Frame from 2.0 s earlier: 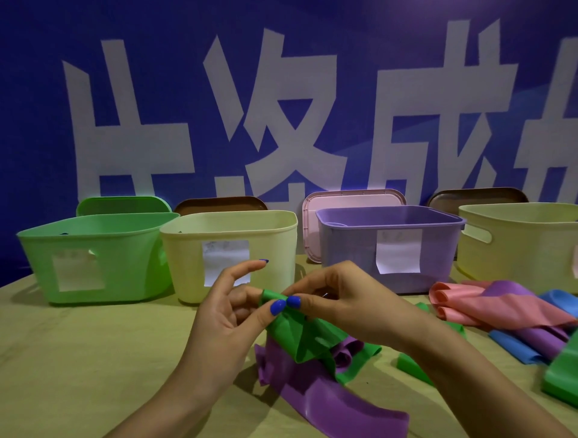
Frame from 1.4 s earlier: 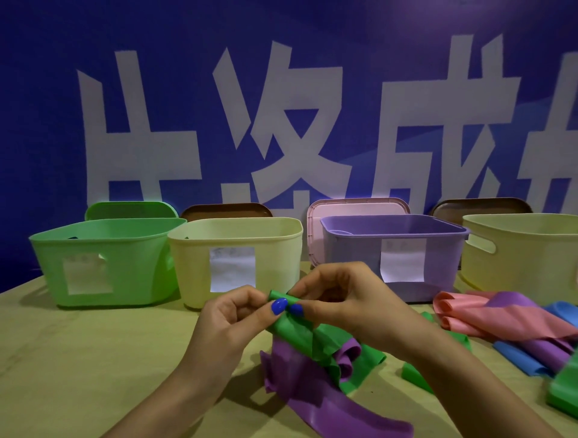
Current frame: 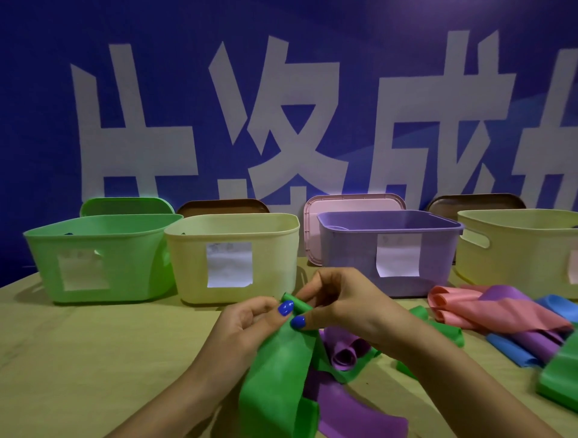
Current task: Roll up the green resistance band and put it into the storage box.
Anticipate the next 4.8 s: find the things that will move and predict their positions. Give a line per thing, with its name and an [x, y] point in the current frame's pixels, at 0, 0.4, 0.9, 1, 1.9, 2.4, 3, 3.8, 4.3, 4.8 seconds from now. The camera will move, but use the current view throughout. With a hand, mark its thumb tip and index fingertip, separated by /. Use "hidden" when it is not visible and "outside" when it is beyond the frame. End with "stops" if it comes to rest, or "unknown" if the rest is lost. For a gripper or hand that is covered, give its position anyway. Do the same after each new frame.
green resistance band: [282, 361] [273, 359] [284, 355] [281, 355] [283, 359] [284, 353] [283, 355] [291, 350] [309, 349] [305, 349]
left hand: [295, 314]/[302, 313] [289, 304]/[291, 310] [288, 315]/[290, 308] [286, 315]/[291, 305] [291, 328]/[287, 279] [279, 305]/[276, 266] [278, 311]/[281, 291] [274, 302]/[280, 290] [287, 315]/[279, 282] [279, 308]/[267, 272]
right hand: [295, 325]/[296, 306] [293, 309]/[278, 300] [292, 307]/[283, 295] [290, 311]/[281, 294] [293, 311]/[283, 284] [285, 301]/[274, 286] [284, 307]/[277, 289] [298, 285]/[282, 279] [304, 295]/[291, 281] [303, 306]/[289, 288]

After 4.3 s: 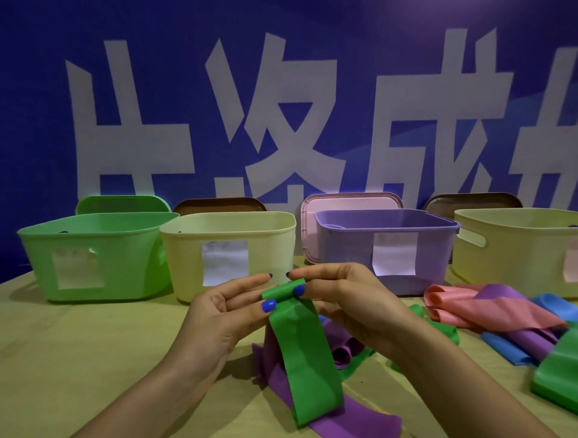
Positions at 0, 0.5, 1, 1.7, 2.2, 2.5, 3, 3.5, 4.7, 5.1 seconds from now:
green resistance band: [303, 348] [299, 348] [286, 341] [290, 340] [285, 324] [285, 322] [287, 319] [287, 307] stops
left hand: [281, 314]/[274, 281] [273, 307]/[262, 270] [276, 305]/[276, 283] [290, 303]/[283, 284] [290, 319]/[280, 283] [281, 297]/[268, 268] [274, 308]/[283, 284] [298, 324]/[299, 301] [303, 325]/[281, 279] [286, 325]/[277, 270]
right hand: [298, 294]/[286, 280] [297, 305]/[283, 287] [291, 306]/[277, 283] [295, 296]/[283, 289] [287, 298]/[275, 285] [287, 297]/[275, 275] [280, 291]/[271, 273] [289, 286]/[281, 267] [272, 323]/[278, 283] [258, 332]/[259, 282]

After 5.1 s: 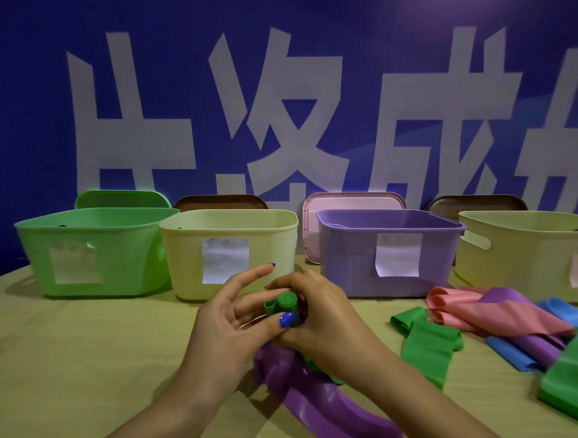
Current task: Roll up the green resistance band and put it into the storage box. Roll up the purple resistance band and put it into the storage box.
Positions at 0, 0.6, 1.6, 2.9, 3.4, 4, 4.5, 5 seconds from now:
green resistance band: [284, 305] [268, 290] [278, 315] [269, 300] [191, 223] hidden hidden hidden
green resistance band: [318, 368] [318, 368] [318, 368] [318, 368] [318, 368] [318, 368] [273, 318] [354, 336]
left hand: [287, 325]/[279, 268] [267, 303]/[261, 247] [275, 333]/[287, 299] [272, 308]/[263, 291] [202, 281]/[198, 274] [170, 286]/[181, 283] [189, 297]/[195, 305] [249, 289]/[255, 292]
right hand: [259, 332]/[260, 280] [262, 301]/[247, 287] [278, 311]/[280, 293] [283, 297]/[266, 270] [201, 217]/[198, 206] [125, 190]/[136, 214] [282, 344]/[271, 307] [351, 304]/[340, 298]

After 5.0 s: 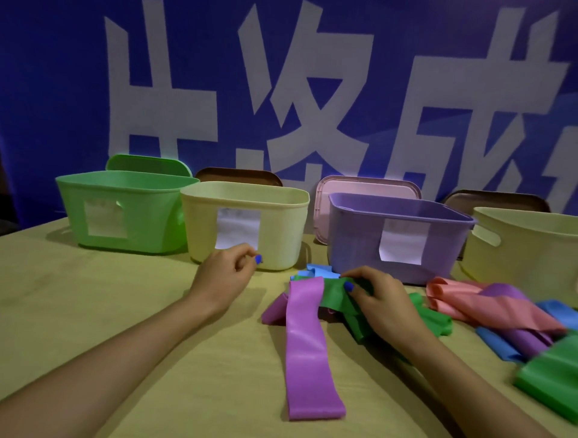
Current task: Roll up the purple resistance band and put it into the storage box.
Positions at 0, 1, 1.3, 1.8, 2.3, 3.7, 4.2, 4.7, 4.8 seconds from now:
purple resistance band: [307, 348] [292, 318] [278, 291] [318, 325] [303, 292] [298, 293] [292, 305] [302, 319] [301, 320]
green resistance band: [348, 309] [317, 359] stops
left hand: [256, 257]/[261, 261] [250, 242]/[262, 240] [225, 224]/[238, 220] [245, 236]/[246, 227] [307, 263]/[332, 314] [274, 261]/[287, 233] [284, 270]/[297, 265] [290, 269]/[295, 263] [290, 271]/[295, 266]
right hand: [349, 281]/[339, 275] [282, 262]/[290, 246] [275, 276]/[274, 280] [300, 256]/[288, 250] [326, 234]/[329, 214] [294, 269]/[306, 259] [288, 263]/[304, 246] [296, 265]/[295, 269] [296, 269]/[294, 270]

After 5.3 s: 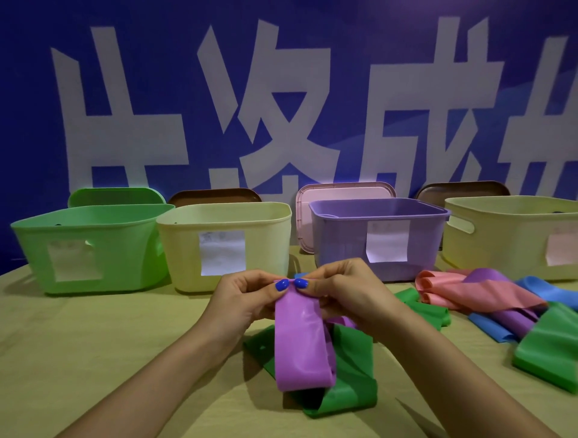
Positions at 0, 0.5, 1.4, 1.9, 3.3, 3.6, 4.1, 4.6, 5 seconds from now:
purple resistance band: [303, 339] [303, 343] [301, 353] [306, 339] [303, 358] [305, 361] [303, 360] [305, 355] [304, 350]
left hand: [286, 287]/[292, 285] [287, 298]/[290, 292] [285, 294]/[290, 300] [281, 276]/[294, 301] [293, 299]/[299, 316] [305, 307]/[304, 317] [293, 307]/[302, 315] [299, 311]/[301, 304] [292, 311]/[304, 306]
right hand: [297, 288]/[293, 291] [295, 290]/[294, 298] [291, 295]/[296, 308] [301, 279]/[303, 291] [303, 291]/[299, 305] [302, 296]/[298, 308] [299, 298]/[297, 306] [305, 303]/[299, 301] [304, 303]/[302, 302]

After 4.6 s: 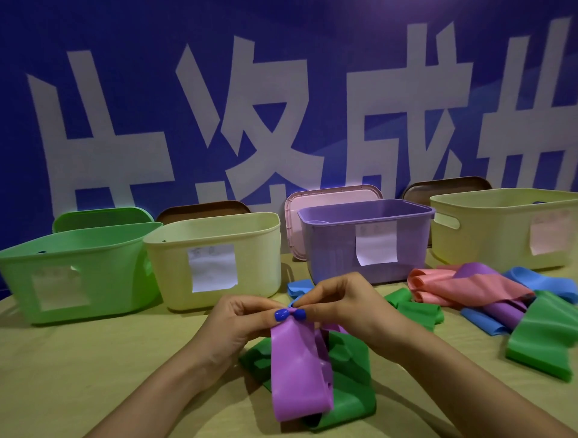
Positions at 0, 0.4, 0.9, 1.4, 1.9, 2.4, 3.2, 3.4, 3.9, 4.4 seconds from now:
purple resistance band: [300, 366] [299, 361] [301, 358] [302, 359] [300, 354] [312, 350] [311, 348] [309, 350] stops
left hand: [292, 321]/[294, 314] [285, 321]/[296, 315] [282, 323]/[292, 309] [287, 325]/[293, 311] [286, 325]/[290, 312] [296, 328]/[305, 310] [292, 328]/[302, 312] [289, 318]/[296, 309] [288, 325]/[292, 302] [288, 326]/[303, 311]
right hand: [298, 312]/[292, 311] [296, 312]/[294, 311] [301, 315]/[297, 309] [300, 312]/[291, 312] [304, 317]/[294, 313] [305, 303]/[305, 310] [307, 316]/[300, 295] [307, 316]/[301, 296] [308, 322]/[303, 300] [310, 324]/[301, 313]

